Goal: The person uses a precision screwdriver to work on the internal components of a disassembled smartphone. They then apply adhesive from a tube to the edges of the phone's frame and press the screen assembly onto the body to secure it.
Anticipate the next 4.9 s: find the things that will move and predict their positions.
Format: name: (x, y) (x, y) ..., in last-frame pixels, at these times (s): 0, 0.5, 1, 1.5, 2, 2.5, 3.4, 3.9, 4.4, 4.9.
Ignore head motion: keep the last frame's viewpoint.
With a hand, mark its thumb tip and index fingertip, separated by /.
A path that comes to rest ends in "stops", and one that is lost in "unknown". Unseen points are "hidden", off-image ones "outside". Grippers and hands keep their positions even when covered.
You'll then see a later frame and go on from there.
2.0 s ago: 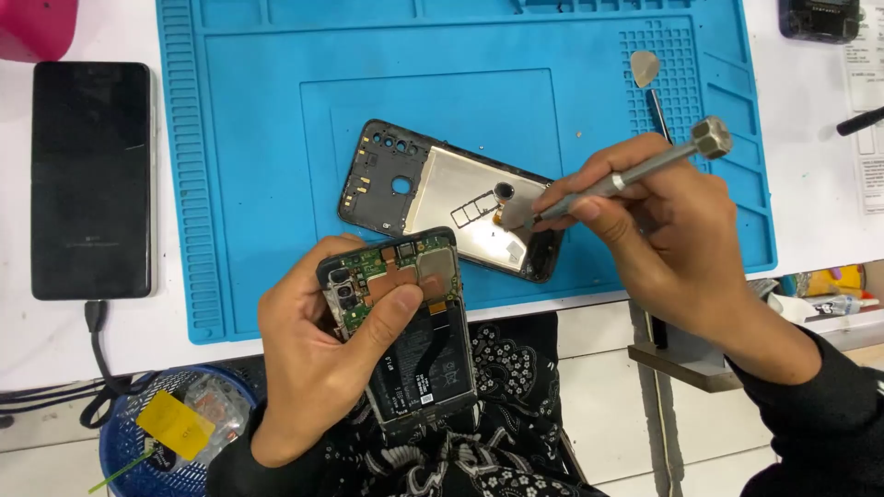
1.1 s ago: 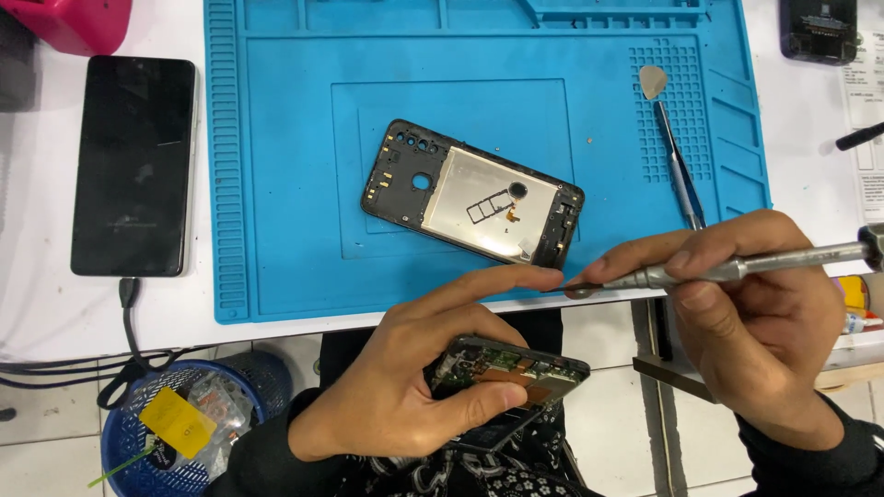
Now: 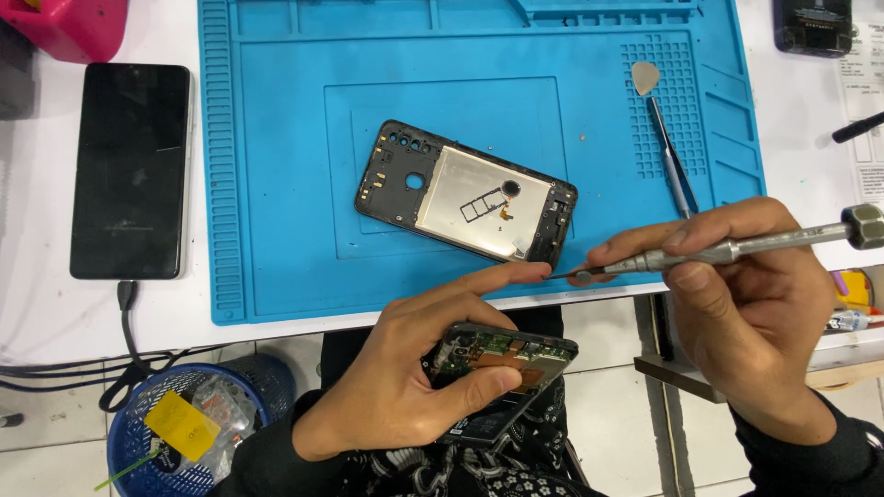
opened smartphone with exposed circuit board: (495, 387) (497, 387) (499, 387) (497, 385) (496, 387) (469, 361) (460, 343) (456, 340) (457, 344) (459, 346)
silver precision screwdriver: (711, 253) (708, 244) (713, 245) (717, 255) (719, 258) (729, 307) (634, 344) (634, 341) (635, 342) (630, 352)
left hand: (518, 370)/(525, 338) (520, 370)/(529, 340) (525, 371)/(533, 338) (518, 365)/(525, 337) (522, 369)/(533, 335) (482, 322)/(477, 294) (477, 330)/(463, 290) (470, 328)/(457, 290) (473, 325)/(461, 292) (477, 328)/(467, 295)
right hand: (683, 260)/(670, 238) (679, 252)/(671, 231) (681, 251)/(676, 230) (683, 261)/(682, 238) (683, 263)/(681, 240) (776, 334)/(800, 317) (620, 388)/(643, 377) (612, 386)/(647, 323) (609, 392)/(649, 297) (587, 399)/(617, 292)

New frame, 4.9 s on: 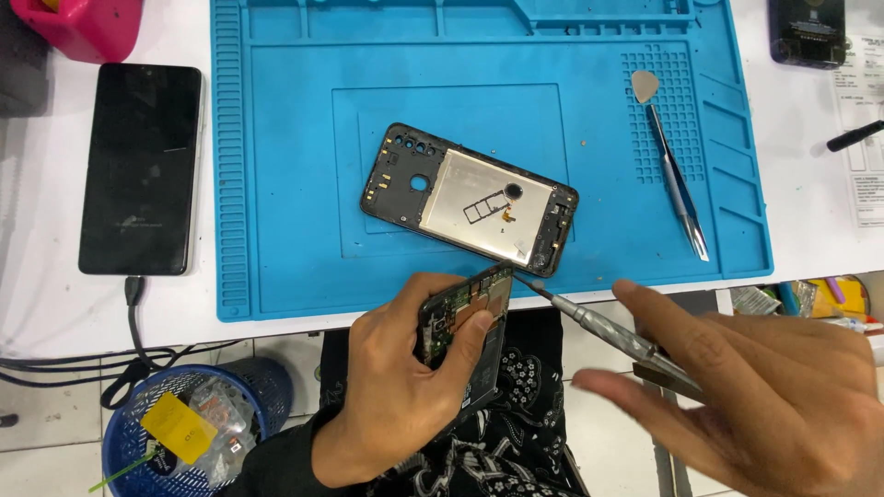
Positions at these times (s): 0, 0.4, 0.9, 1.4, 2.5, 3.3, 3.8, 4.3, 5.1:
opened smartphone with exposed circuit board: (464, 341) (463, 343) (456, 337) (479, 332) (514, 307) (533, 318) (526, 312) (477, 323) (457, 318)
silver precision screwdriver: (633, 347) (634, 352) (683, 199) (631, 207) stops
left hand: (482, 323)/(472, 291) (481, 323)/(474, 290) (461, 298)/(452, 275) (477, 285)/(479, 254) (482, 324)/(491, 257) (499, 346)/(525, 298) (508, 337)/(521, 296) (449, 360)/(492, 308) (430, 317)/(463, 295)
right hand: (590, 393)/(620, 287) (603, 358)/(627, 340) (692, 210)/(699, 197) (542, 354)/(523, 307) (566, 304)/(564, 231) (552, 335)/(549, 298) (564, 330)/(562, 281) (683, 289)/(688, 264) outside

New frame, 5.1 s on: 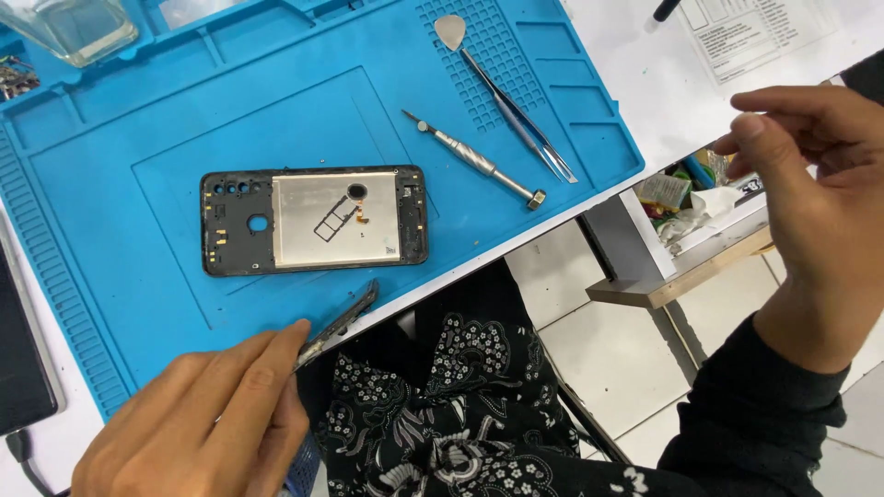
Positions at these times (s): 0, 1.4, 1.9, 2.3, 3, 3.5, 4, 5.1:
opened smartphone with exposed circuit board: (304, 351) (330, 331) (304, 333) (314, 335) (294, 347) (301, 341) stops
small scalpel blade: hidden (579, 158) (591, 171) hidden hidden (380, 322) (370, 327) (372, 328)
left hand: (271, 362)/(301, 325) (310, 351)/(316, 309) (315, 344)/(327, 332) (351, 358)/(354, 336) (357, 371)/(353, 347) (369, 368)/(359, 348) (367, 364)/(357, 344) (358, 360)/(354, 340)
right hand: (738, 111)/(737, 98) (587, 162)/(596, 154) (606, 176)/(610, 164) (537, 317)/(520, 304) (401, 335)/(384, 305) (404, 332)/(389, 306) (391, 345)/(379, 325) (386, 341)/(372, 319)

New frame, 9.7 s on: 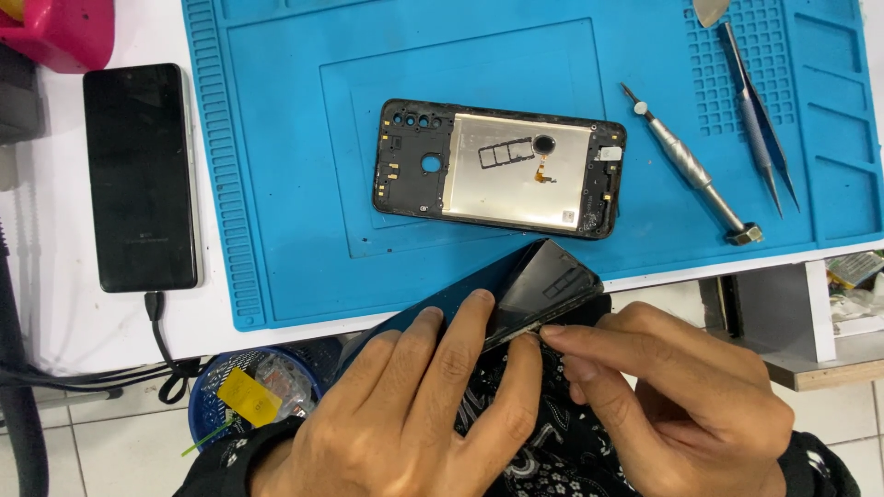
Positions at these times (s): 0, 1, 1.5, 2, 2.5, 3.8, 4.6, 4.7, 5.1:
small scalpel blade: (541, 333) (535, 334) (531, 335) (542, 331) (546, 333) (538, 339) (634, 328) (670, 327) (697, 319)
left hand: (541, 374)/(533, 347) (525, 375)/(471, 411) (521, 378)/(475, 405) (518, 370)/(473, 410) (517, 363)/(478, 416) (518, 375)/(479, 408) (531, 387)/(475, 406) (532, 385)/(481, 398) (536, 386)/(483, 404)
right hand: (566, 341)/(547, 322) (548, 348)/(538, 327) (543, 348)/(537, 332) (553, 346)/(549, 322) (574, 349)/(554, 334) (613, 341)/(542, 337) (680, 322)/(645, 325) (697, 330)/(687, 320) (721, 321)/(717, 304)

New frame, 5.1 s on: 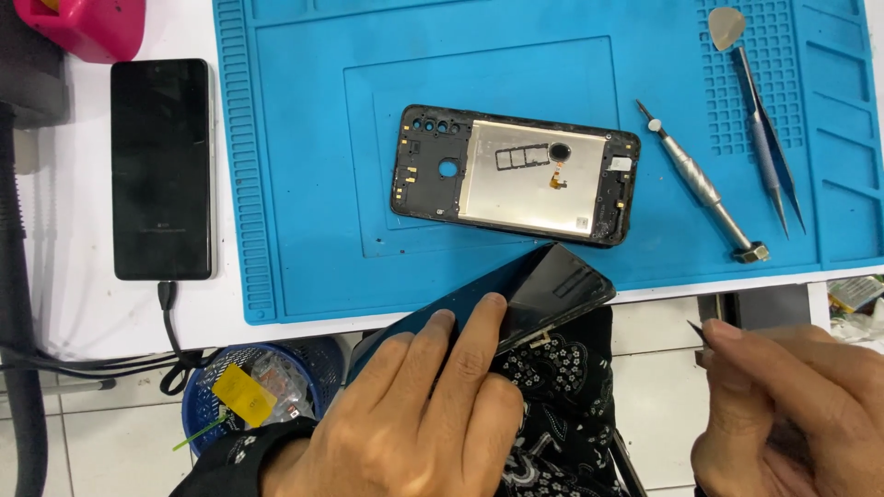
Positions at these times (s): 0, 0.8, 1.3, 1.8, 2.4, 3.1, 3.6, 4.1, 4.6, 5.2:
opened smartphone with exposed circuit board: (479, 318) (493, 303) (496, 293) (488, 295) (493, 312) (491, 316) (486, 322) (481, 325) stops
small scalpel blade: (700, 331) (685, 263) (691, 267) stops
left hand: (541, 389)/(488, 406) (501, 350)/(504, 319) (507, 332)/(497, 303) (495, 325)/(492, 311) (520, 342)/(524, 324) (537, 367)/(532, 346) (545, 376)/(532, 355) (549, 383)/(536, 370) (532, 390)/(522, 377) (522, 389)/(524, 377)
right hand: (724, 334)/(720, 318) (703, 245)/(703, 243) (568, 316)/(588, 267) (533, 300)/(528, 277) (540, 303)/(532, 289) (549, 327)/(541, 308) (552, 332)/(540, 319) (548, 334)/(536, 324) (538, 343)/(535, 335) (539, 346)/(532, 335)

